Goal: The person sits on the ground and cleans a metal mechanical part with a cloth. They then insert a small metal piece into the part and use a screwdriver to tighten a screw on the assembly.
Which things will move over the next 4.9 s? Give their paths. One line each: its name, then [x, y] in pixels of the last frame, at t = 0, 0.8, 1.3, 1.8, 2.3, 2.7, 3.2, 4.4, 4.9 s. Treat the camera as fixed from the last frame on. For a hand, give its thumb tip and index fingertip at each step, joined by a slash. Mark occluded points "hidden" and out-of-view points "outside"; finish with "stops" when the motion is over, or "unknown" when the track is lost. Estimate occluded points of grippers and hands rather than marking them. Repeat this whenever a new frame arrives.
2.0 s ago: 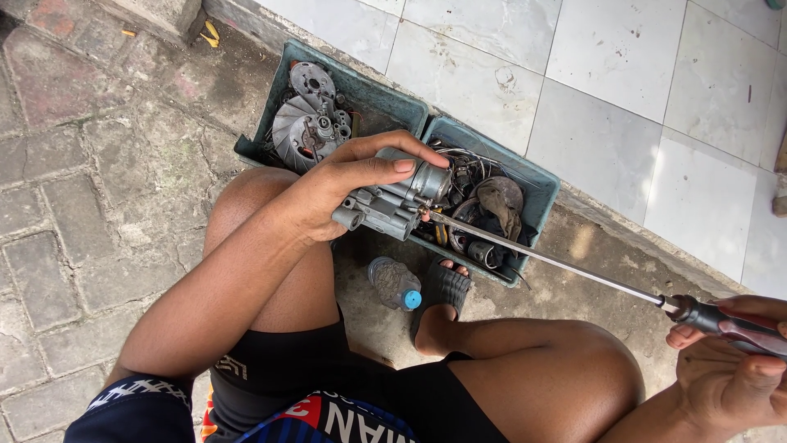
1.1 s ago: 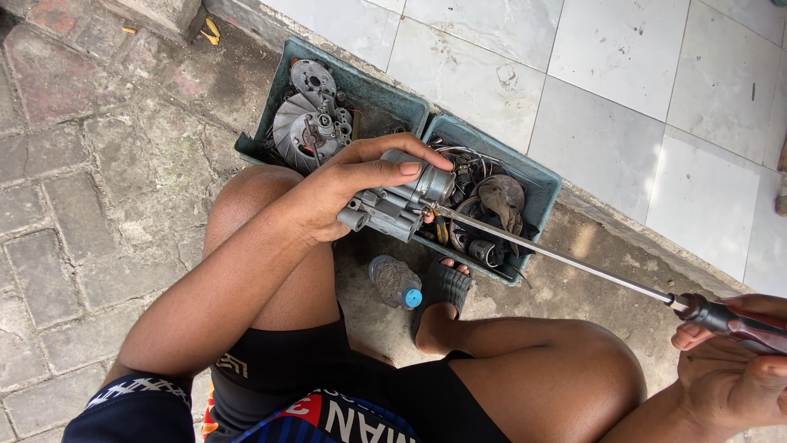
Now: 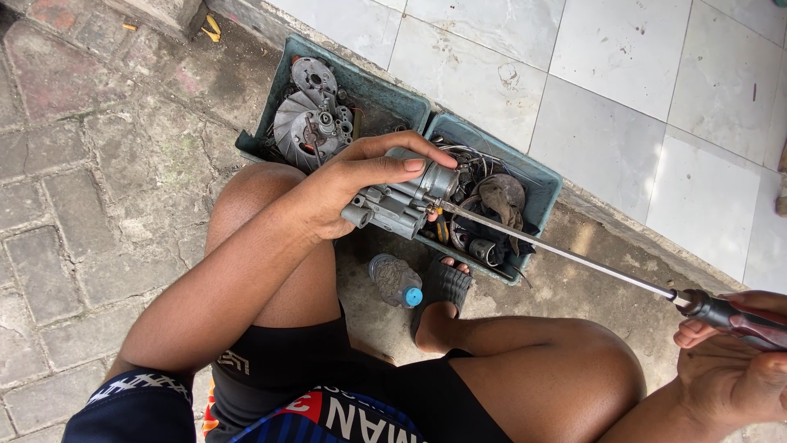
gray metal carburetor: [401, 198] [403, 195] [396, 183] [409, 175] [414, 168] [369, 169] [411, 202] [421, 199] [425, 199]
long screwdriver with red and black handle: [627, 279] [627, 279] [607, 264] [597, 252] [595, 244] [611, 250] [666, 309] [593, 283] [569, 305]
left hand: [422, 168]/[452, 164] [424, 168]/[454, 164] [415, 155]/[446, 148] [432, 151]/[454, 147] [440, 145]/[458, 142] [384, 134]/[406, 126] [423, 187]/[441, 179] [445, 173]/[465, 168] [452, 174]/[472, 169]
right hand: [786, 361]/[733, 305] [784, 360]/[738, 308] [740, 343]/[752, 301] [771, 337]/[746, 299] [759, 325]/[723, 287] [754, 326]/[739, 278] outside [685, 354]/[702, 312] [627, 358]/[619, 319]

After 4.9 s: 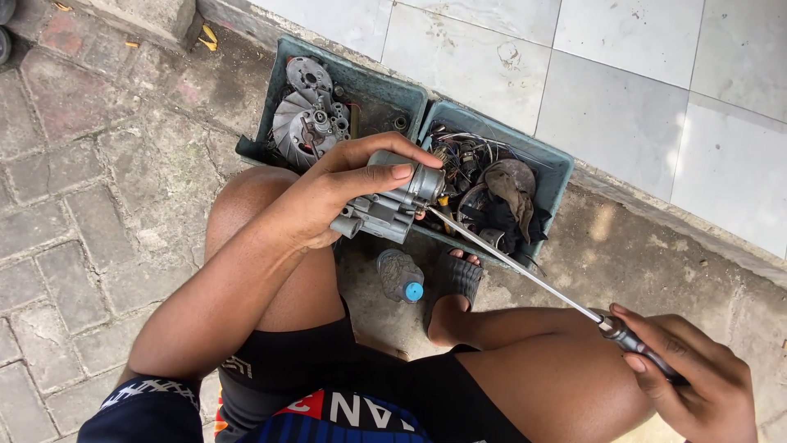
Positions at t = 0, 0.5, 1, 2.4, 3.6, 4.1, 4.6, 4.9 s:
gray metal carburetor: [389, 199] [393, 201] [394, 203] [389, 221] stops
long screwdriver with red and black handle: [567, 299] [574, 305] [573, 304] [579, 312] [574, 315] stops
left hand: [411, 171]/[439, 163] [416, 175]/[445, 168] [416, 176]/[445, 169] [409, 198]/[434, 193] [404, 196]/[430, 192] [405, 197]/[432, 191] [400, 190]/[430, 181] [400, 192]/[430, 184]
right hand: [631, 355]/[621, 312] [640, 361]/[633, 323] [638, 358]/[629, 317] [634, 364]/[624, 324] [630, 373]/[624, 327] [619, 365]/[630, 321] [626, 367]/[623, 335] [627, 373]/[631, 359]

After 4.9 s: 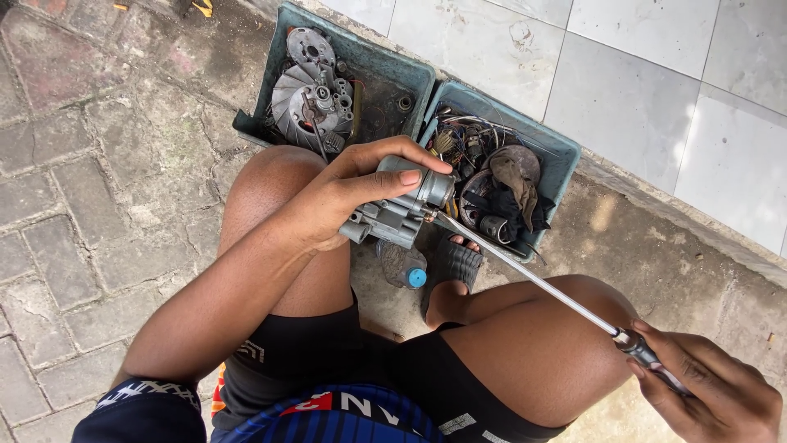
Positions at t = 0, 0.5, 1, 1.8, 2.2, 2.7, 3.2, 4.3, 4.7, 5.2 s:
gray metal carburetor: [398, 203] [397, 203] [398, 202] [399, 209] [400, 210] [390, 199] [389, 201] [392, 208] [393, 209] [358, 185]
long screwdriver with red and black handle: [579, 308] [580, 310] [578, 302] [580, 308] [568, 306] [559, 307] [560, 308] [582, 308] [579, 306] [558, 298]
left hand: [418, 177]/[447, 169] [419, 177]/[446, 171] [420, 176]/[449, 170] [420, 185]/[450, 178] [428, 193]/[450, 179] [406, 175]/[439, 162] [407, 173]/[440, 167] [410, 188]/[440, 179] [419, 203]/[442, 185] [331, 179]/[380, 137]
right hand: [637, 368]/[641, 355] [636, 365]/[635, 325] [629, 347]/[640, 330] [627, 368]/[618, 317] [641, 367]/[614, 321] [607, 372]/[591, 319] [612, 374]/[600, 320] [654, 368]/[656, 343] [647, 364]/[641, 327] [611, 361]/[606, 342]

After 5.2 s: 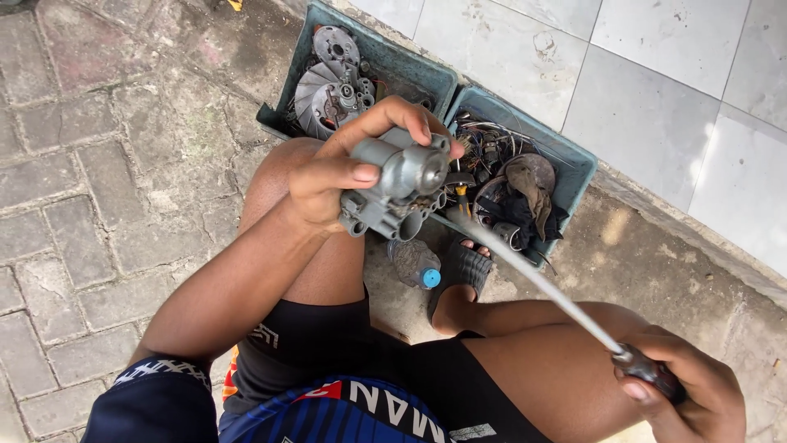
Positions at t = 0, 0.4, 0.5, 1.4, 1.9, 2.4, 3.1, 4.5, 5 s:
gray metal carburetor: [396, 185] [393, 223] [405, 210] [380, 172] stops
long screwdriver with red and black handle: [574, 310] [654, 156] [598, 149] [549, 279] [546, 279] [544, 279] [544, 269] [537, 252] [530, 264]
left hand: [373, 178]/[420, 140] [349, 228]/[421, 169] [368, 206]/[434, 155] [393, 169]/[418, 134] [396, 169]/[423, 136] [396, 171]/[422, 138] [416, 180]/[426, 154] [401, 154]/[418, 134] [411, 176]/[423, 145]
right hand: [626, 376]/[620, 357] [533, 300]/[551, 304] [511, 292]/[528, 294] [614, 332]/[607, 292] [606, 329]/[599, 293] [606, 329]/[596, 293] [618, 320]/[621, 295] [588, 304]/[606, 284] [597, 309]/[602, 318]

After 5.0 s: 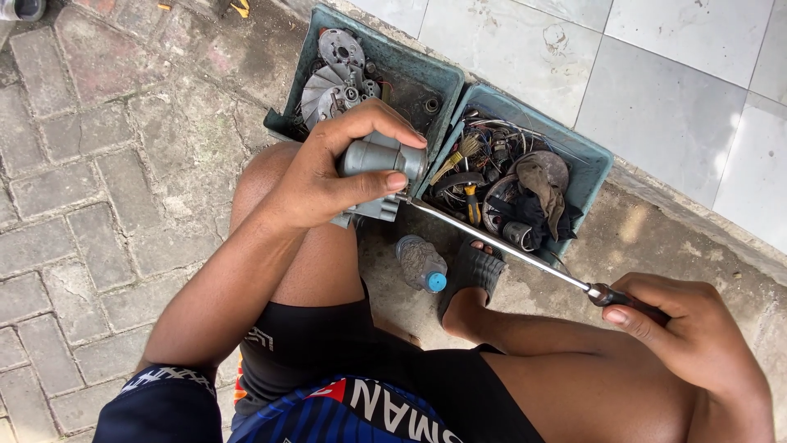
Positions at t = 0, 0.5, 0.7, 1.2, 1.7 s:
long screwdriver with red and black handle: [539, 263] [545, 251] [540, 252] [539, 255] [558, 249]
right hand: [609, 310]/[615, 320] [602, 287]/[646, 281] [623, 296]/[621, 287] [609, 304]/[632, 281] [625, 290]/[640, 271]

